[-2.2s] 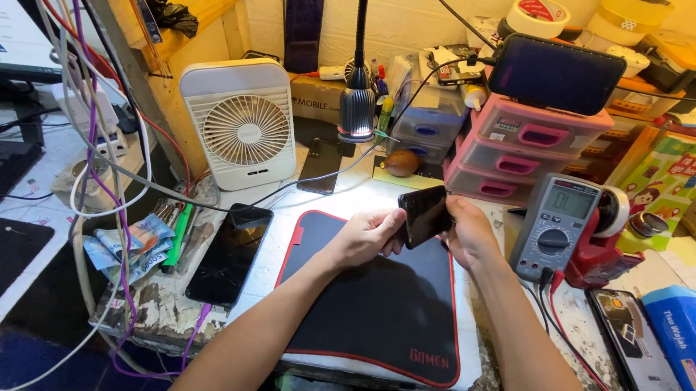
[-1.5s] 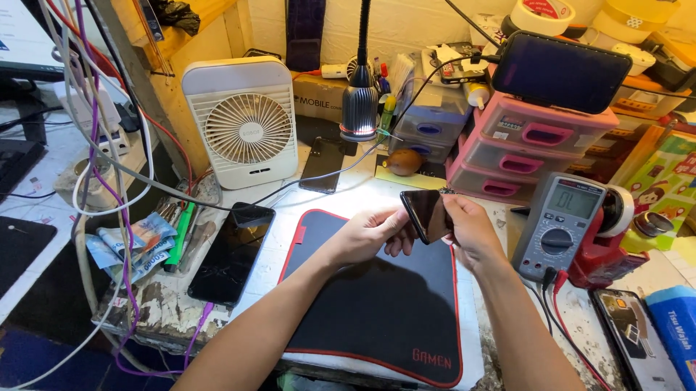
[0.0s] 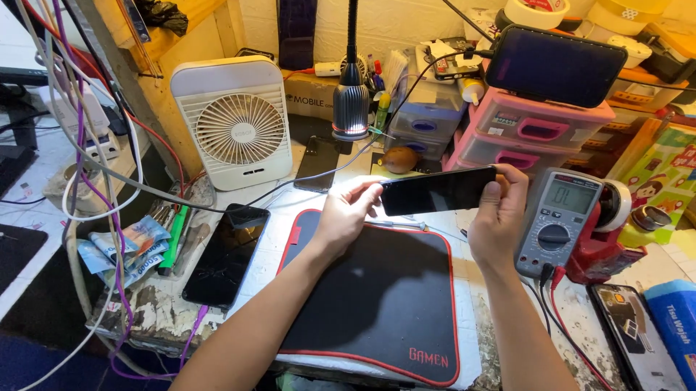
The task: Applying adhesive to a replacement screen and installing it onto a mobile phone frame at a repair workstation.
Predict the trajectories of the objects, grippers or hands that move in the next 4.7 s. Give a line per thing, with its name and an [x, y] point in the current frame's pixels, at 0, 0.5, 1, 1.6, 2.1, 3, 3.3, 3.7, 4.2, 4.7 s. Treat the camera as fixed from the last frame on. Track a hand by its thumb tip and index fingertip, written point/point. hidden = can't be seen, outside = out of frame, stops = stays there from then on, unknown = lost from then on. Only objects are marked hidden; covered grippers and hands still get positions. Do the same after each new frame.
black smartphone with cracked screen: [438, 191] [394, 196] [390, 200] [394, 200] [395, 206] [418, 216] [417, 220] [418, 221] [432, 214] [424, 220]
left hand: [378, 189]/[385, 180] [356, 168]/[365, 163] [359, 168]/[367, 160] [359, 172]/[364, 172] [370, 181]/[376, 183] [398, 200]/[406, 183] [404, 205]/[411, 199] [405, 206]/[409, 204] [409, 223]/[422, 202] [405, 212]/[416, 200]
right hand: [497, 182]/[492, 168] [434, 205]/[423, 192] [424, 215]/[415, 201] [421, 215]/[414, 204] [408, 212]/[405, 196] [440, 194]/[421, 193] [439, 197]/[422, 201] [437, 198]/[422, 205] [463, 185]/[445, 190] [453, 197]/[433, 195]

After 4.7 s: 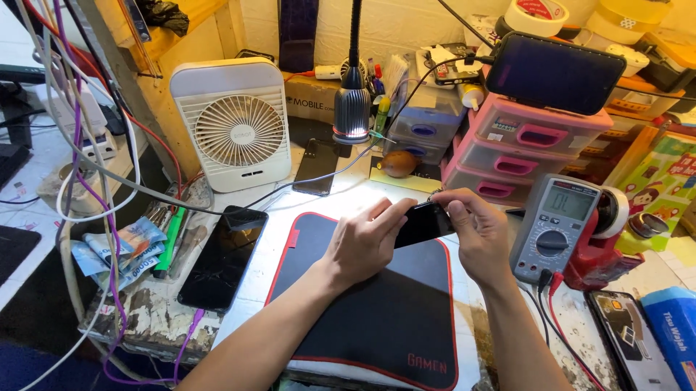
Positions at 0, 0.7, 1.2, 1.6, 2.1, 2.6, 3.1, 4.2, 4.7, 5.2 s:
black smartphone with cracked screen: [422, 224] [419, 223] [409, 216] [409, 216] [368, 196] [381, 197] [419, 201] [391, 225] [469, 214] [442, 221]
left hand: [403, 215]/[414, 204] [407, 222]/[410, 217] [398, 207]/[399, 206] [399, 208]/[399, 208] [343, 182]/[351, 180] [373, 183]/[376, 179] [374, 186]/[381, 185] [392, 194]/[408, 223] [368, 185]/[383, 198] [366, 185]/[377, 194]
right hand: [451, 201]/[431, 199] [434, 201]/[415, 211] [445, 191]/[413, 202] [444, 197]/[420, 209] [396, 217]/[382, 232] [398, 217]/[392, 241] [421, 201]/[419, 187] [405, 209]/[401, 223] [474, 184]/[438, 187] [469, 182]/[428, 182]

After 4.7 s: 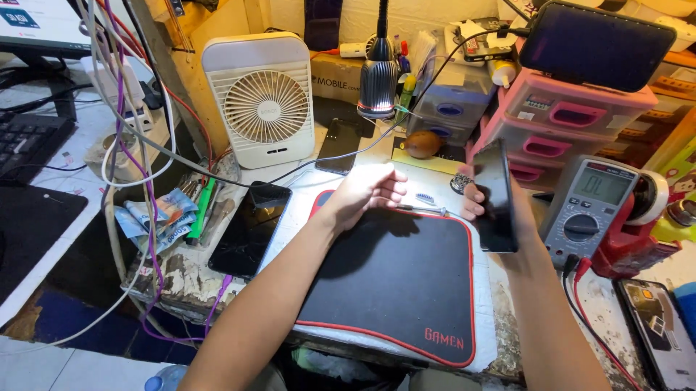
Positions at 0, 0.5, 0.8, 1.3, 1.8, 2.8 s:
black smartphone with cracked screen: [495, 198] [466, 204] [460, 199] [452, 188] [447, 179] [444, 178]
left hand: [391, 166]/[407, 179] [390, 166]/[401, 176] [429, 222]/[433, 225] [414, 193]/[421, 194] [406, 176]/[403, 194] [341, 150]/[335, 157]
right hand: [502, 167]/[463, 170] [497, 164]/[453, 164] [498, 173]/[463, 165] [466, 171]/[445, 183] [450, 181]/[443, 195] [456, 182]/[452, 197]

